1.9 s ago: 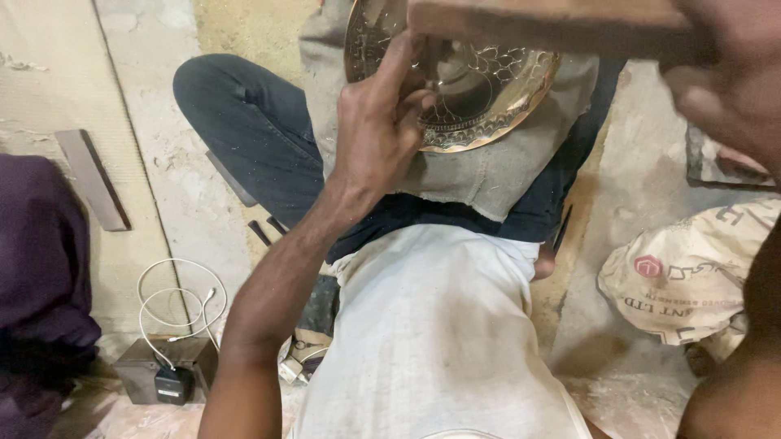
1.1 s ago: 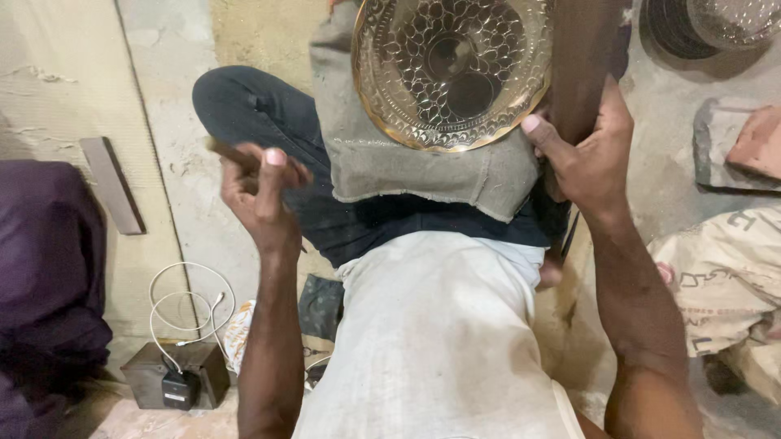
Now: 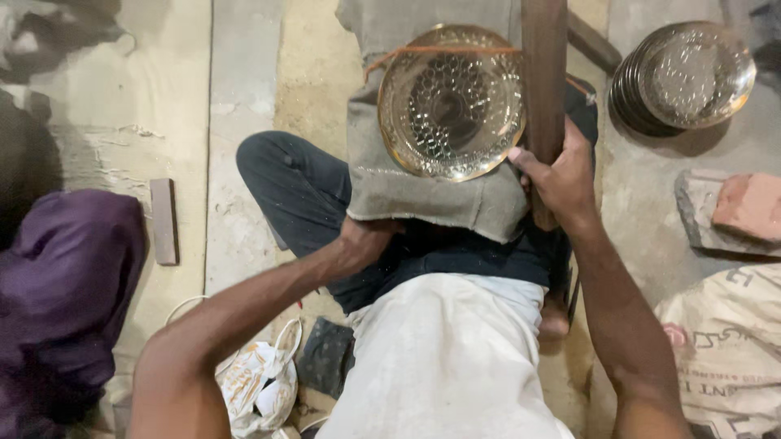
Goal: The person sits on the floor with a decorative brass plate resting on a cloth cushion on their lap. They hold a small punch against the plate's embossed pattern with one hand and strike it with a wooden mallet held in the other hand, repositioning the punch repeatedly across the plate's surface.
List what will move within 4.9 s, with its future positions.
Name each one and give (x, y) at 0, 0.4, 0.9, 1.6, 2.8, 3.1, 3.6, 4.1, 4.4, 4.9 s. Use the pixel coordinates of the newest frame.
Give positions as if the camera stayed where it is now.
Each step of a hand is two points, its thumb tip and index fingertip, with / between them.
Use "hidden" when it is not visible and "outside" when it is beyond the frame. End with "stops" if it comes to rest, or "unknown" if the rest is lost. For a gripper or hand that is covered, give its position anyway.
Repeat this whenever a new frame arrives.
wooden mallet: (544, 98) (541, 101) (523, 56) (550, 26) (573, 144) (567, 163) (571, 148) (534, 70) (512, 71) (574, 115)
small metal punch: (343, 185) (363, 186) (372, 140) (365, 107) (497, 115) (501, 141) (484, 126) (427, 122) (424, 124) (465, 120)
left hand: (405, 224)/(406, 209) (379, 196)/(379, 187) (386, 142)/(377, 141) (372, 110)/(366, 91) (474, 128)/(516, 97) (481, 136)/(513, 139) (460, 139)/(513, 109) (445, 133)/(433, 107) (448, 129)/(430, 114) (450, 138)/(491, 100)
right hand: (512, 150)/(526, 126) (509, 150)/(526, 130) (517, 123)/(548, 73) (543, 107)/(577, 59) (543, 201)/(570, 180) (545, 211)/(578, 188) (598, 182)/(621, 149) (614, 86)/(605, 47) (607, 82)/(598, 48) (613, 146)/(627, 111)

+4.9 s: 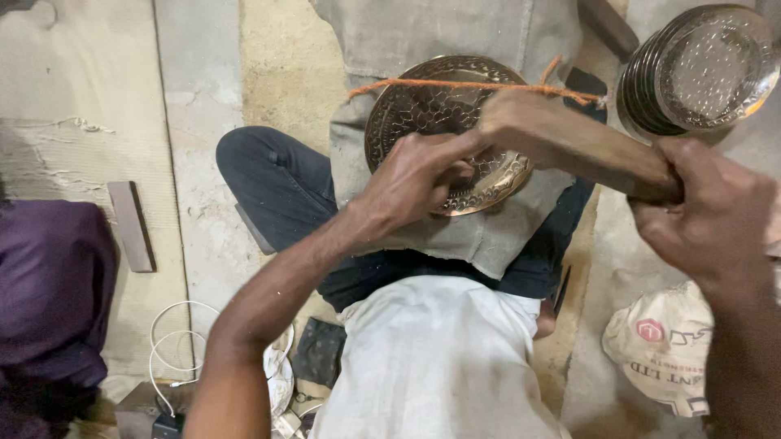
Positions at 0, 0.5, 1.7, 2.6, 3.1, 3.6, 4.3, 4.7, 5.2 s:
wooden mallet: (592, 149) (606, 181) (665, 155) (629, 281) (581, 245) (609, 160) (521, 58) (569, 77) (574, 106)
small metal punch: (470, 152) (473, 137) (494, 160) (511, 216) (514, 213) (490, 157) (401, 148) (399, 158) (409, 154)
left hand: (451, 168)/(501, 135) (456, 159)/(494, 121) (447, 180)/(514, 142) (491, 188)/(507, 211) (497, 185)/(511, 201) (446, 156)/(507, 143) (430, 166)/(405, 138) (432, 161)/(409, 145) (438, 160)/(416, 136)
right hand: (632, 189)/(652, 155) (583, 217)/(615, 209) (605, 191)/(637, 181) (582, 217)/(605, 228) (588, 208)/(603, 218) (611, 165)/(626, 154) (626, 87)/(596, 51) (617, 77)/(605, 59) (620, 128)/(604, 77)

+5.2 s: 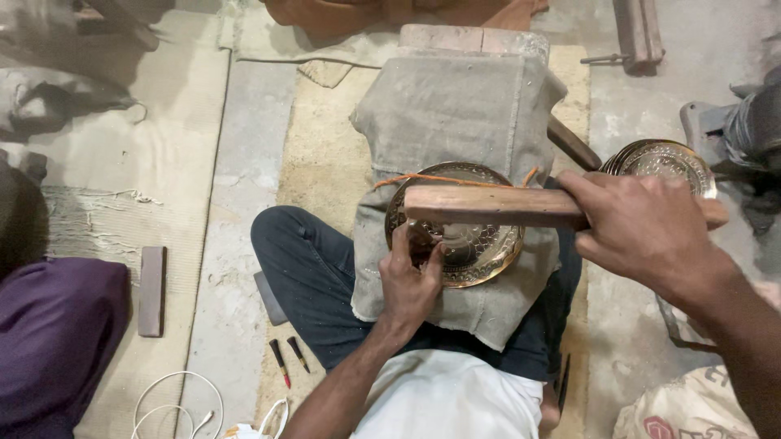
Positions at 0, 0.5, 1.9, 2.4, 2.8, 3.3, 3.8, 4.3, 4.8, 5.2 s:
wooden mallet: (549, 207) (602, 188) (551, 219) (516, 199) (571, 207) (625, 281) (569, 325) (618, 308) (598, 281) (597, 238)
small metal punch: (417, 237) (416, 229) (431, 232) (440, 228) (475, 219) (506, 255) (508, 295) (529, 270) (525, 252) (503, 233)
left hand: (442, 243)/(423, 223) (439, 244)/(418, 217) (452, 244)/(435, 217) (452, 244)/(432, 211) (449, 240)/(474, 204) (487, 249)/(534, 242) (499, 271)/(519, 272) (507, 269)/(525, 266) (496, 253)/(526, 247) (474, 240)/(513, 221)
right hand: (586, 226)/(570, 188) (561, 218)/(565, 209) (590, 253)/(587, 206) (595, 219)/(566, 185) (606, 259)/(600, 212) (573, 309)/(605, 299) (567, 306)/(592, 312) (572, 304)/(602, 303) (587, 306)/(624, 290) (600, 279)/(630, 258)

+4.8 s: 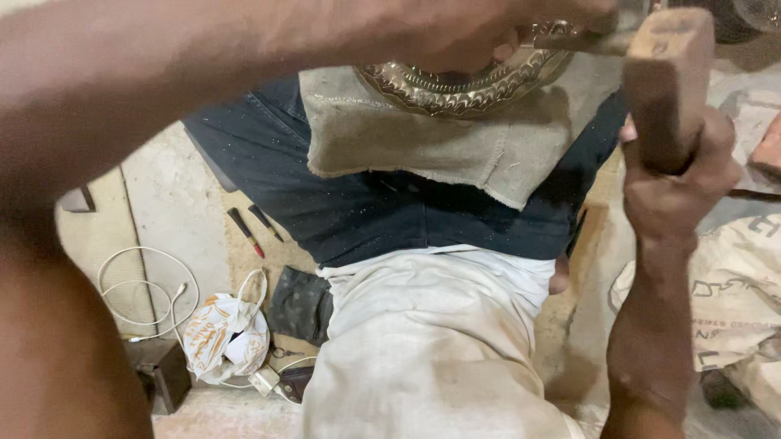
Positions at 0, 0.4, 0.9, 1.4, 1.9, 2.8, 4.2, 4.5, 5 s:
wooden mallet: (669, 98) (703, 12) outside outside outside outside (737, 121) (668, 37) outside
small metal punch: (576, 43) outside outside (434, 2) (404, 61) (517, 4) (565, 35) outside outside
left hand: (526, 50)/(579, 32) (492, 19)/outside (461, 44)/outside (445, 45)/outside (443, 53)/(408, 1) (442, 65)/outside (502, 30)/(601, 8) (490, 17)/outside (433, 16)/outside
right hand: (640, 138)/(711, 107) (682, 90)/(756, 42) (685, 30)/outside outside outside (701, 89)/(747, 37) (627, 117)/(695, 104) (663, 86)/(735, 42) outside

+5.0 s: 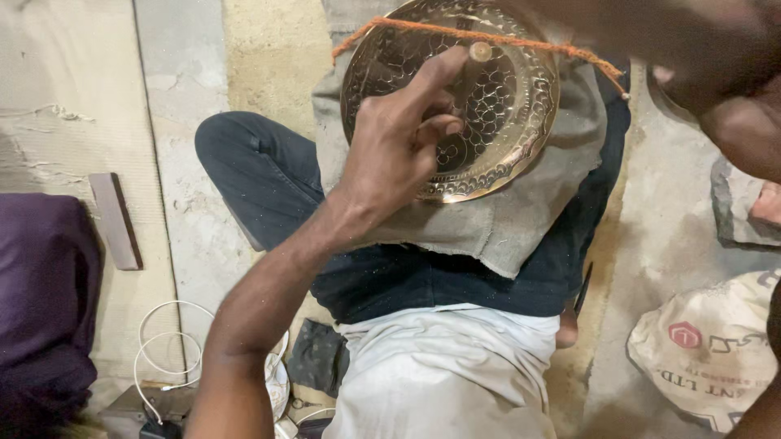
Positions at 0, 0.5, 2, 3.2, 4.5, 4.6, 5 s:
wooden mallet: (647, 30) (682, 45) (699, 168) (591, 86) (680, 182) (616, 191) (606, 112)
small metal punch: (467, 71) (442, 86) (523, 118) (454, 89) (518, 152) (516, 161) (475, 114)
left hand: (432, 116)/(466, 58) (429, 126)/(435, 65) (478, 132)/(551, 99) (428, 112)/(461, 59) (458, 143)/(540, 131) (459, 141)/(538, 141) (441, 140)/(479, 103)
right hand: (649, 91)/(653, 36) (664, 92)/(646, 45) (591, 210)/(641, 188) (621, 140)/(646, 96) (614, 171)/(636, 170) (608, 175)/(630, 178) (625, 153)/(651, 138)

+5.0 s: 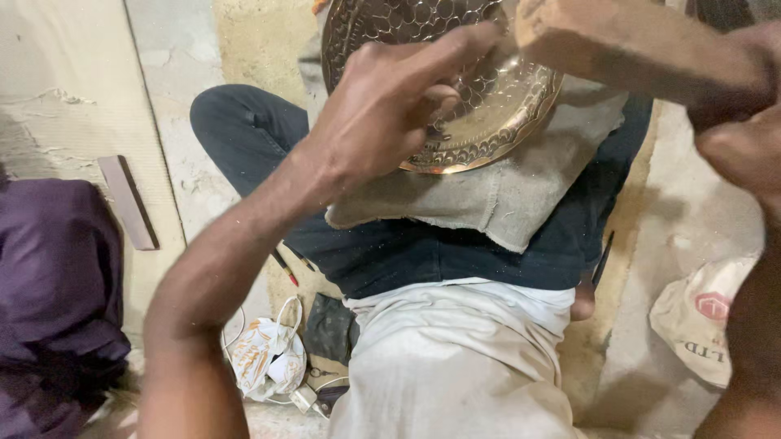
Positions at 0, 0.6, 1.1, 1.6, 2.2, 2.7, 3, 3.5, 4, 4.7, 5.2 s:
wooden mallet: (641, 55) (724, 11) (604, 4) (688, 33) (704, 104) (594, 68) (534, 49) (440, 18) (715, 10) (621, 149) (700, 208)
small metal punch: (482, 63) (415, 35) (403, 42) (448, 44) (493, 94) (416, 42) (397, 57) (389, 83) (440, 41) (512, 131) (519, 137)
left hand: (446, 98)/(485, 49) (429, 71)/outside (423, 80)/(386, 6) (442, 83)/(449, 9) (439, 113)/(506, 64) (431, 80)/(403, 7) (417, 81)/(373, 27) (420, 91)/(362, 51) (435, 92)/(425, 27) (469, 122)/(549, 108) (486, 124)/(535, 121)
right hand: (662, 103)/(695, 82) (653, 56)/(686, 26) (654, 58)/(685, 26) (653, 74)/(685, 40) (617, 151)/(663, 113) (623, 66)/outside unknown

